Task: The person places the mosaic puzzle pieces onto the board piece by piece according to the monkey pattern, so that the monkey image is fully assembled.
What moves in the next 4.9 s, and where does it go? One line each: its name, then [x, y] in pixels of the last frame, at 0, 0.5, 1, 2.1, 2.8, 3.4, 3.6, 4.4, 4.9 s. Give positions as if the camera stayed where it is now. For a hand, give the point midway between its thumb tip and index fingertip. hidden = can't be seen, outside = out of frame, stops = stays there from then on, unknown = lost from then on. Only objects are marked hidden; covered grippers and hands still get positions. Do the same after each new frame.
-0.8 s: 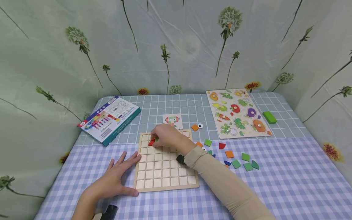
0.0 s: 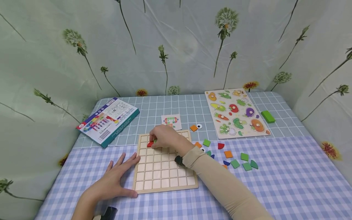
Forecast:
orange square tile: [194, 128] [194, 128] [194, 128] [194, 128] [194, 128] [193, 128] [192, 127] [186, 128] [171, 135]
right hand: [149, 146] [149, 147] [149, 146] [184, 130] [193, 129] [192, 130] [191, 129] [184, 130] [170, 136]

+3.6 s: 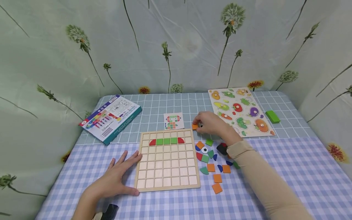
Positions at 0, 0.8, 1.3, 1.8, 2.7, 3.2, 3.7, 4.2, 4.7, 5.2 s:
orange square tile: [195, 126] [188, 127] [173, 134] [157, 143] [151, 149] stops
right hand: [194, 128] [187, 129] [172, 135] [156, 145] [149, 152] [150, 152] [150, 153] [149, 152] [168, 144] [203, 139]

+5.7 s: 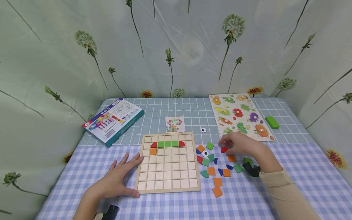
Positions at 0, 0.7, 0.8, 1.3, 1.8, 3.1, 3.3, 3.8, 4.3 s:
red quarter-circle tile: [224, 150] [222, 149] [221, 149] [221, 149] [219, 149] [179, 148] [170, 150] [157, 157] [153, 159]
right hand: [221, 152] [220, 152] [220, 152] [221, 153] [219, 152] [180, 153] [171, 155] [158, 160] [155, 161]

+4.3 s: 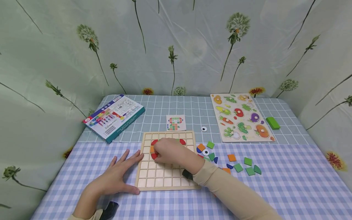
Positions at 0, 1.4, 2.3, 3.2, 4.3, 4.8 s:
right hand: [156, 159] [152, 153] [150, 149] [149, 153] [203, 139] [210, 146]

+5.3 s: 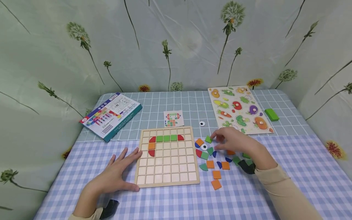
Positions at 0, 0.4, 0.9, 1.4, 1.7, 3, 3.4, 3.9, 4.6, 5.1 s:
light green square tile: [208, 140] [208, 140] [207, 139] [192, 138] [182, 139] [158, 153] stops
right hand: [211, 145] [210, 141] [206, 141] [191, 139] [180, 142] [157, 155] [157, 156] [161, 154] [195, 149] [206, 155]

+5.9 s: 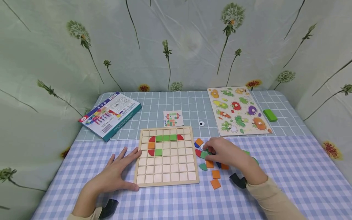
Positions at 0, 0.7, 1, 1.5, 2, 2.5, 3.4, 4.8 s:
teal green square tile: [204, 155] [204, 155] [204, 155] [204, 152] [187, 150] [176, 151] stops
right hand: [203, 157] [202, 159] [204, 158] [203, 155] [185, 153] [175, 153] [172, 153] [197, 152]

